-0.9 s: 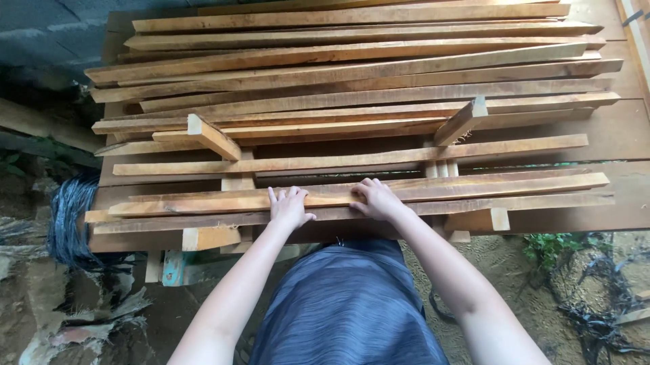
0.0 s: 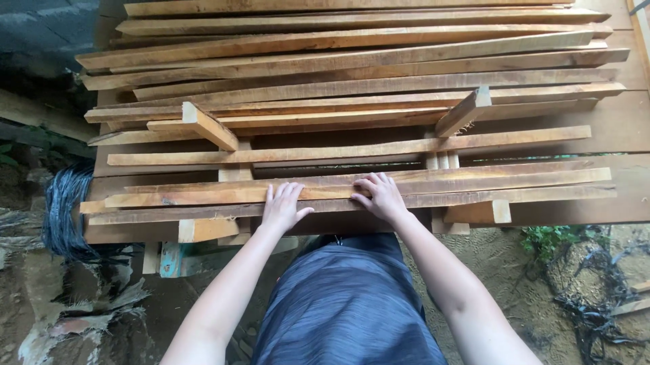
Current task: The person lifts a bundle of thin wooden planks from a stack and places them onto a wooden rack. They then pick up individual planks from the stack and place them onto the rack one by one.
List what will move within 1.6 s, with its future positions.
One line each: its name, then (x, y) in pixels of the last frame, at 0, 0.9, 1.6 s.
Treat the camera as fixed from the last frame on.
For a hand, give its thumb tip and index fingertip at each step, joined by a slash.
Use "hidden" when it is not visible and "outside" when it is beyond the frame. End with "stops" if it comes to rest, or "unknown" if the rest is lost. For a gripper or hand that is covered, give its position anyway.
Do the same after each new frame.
left hand: (309, 211)/(302, 187) (313, 219)/(309, 187) (320, 224)/(321, 193)
right hand: (353, 198)/(355, 185) (344, 185)/(352, 177) (339, 180)/(343, 170)

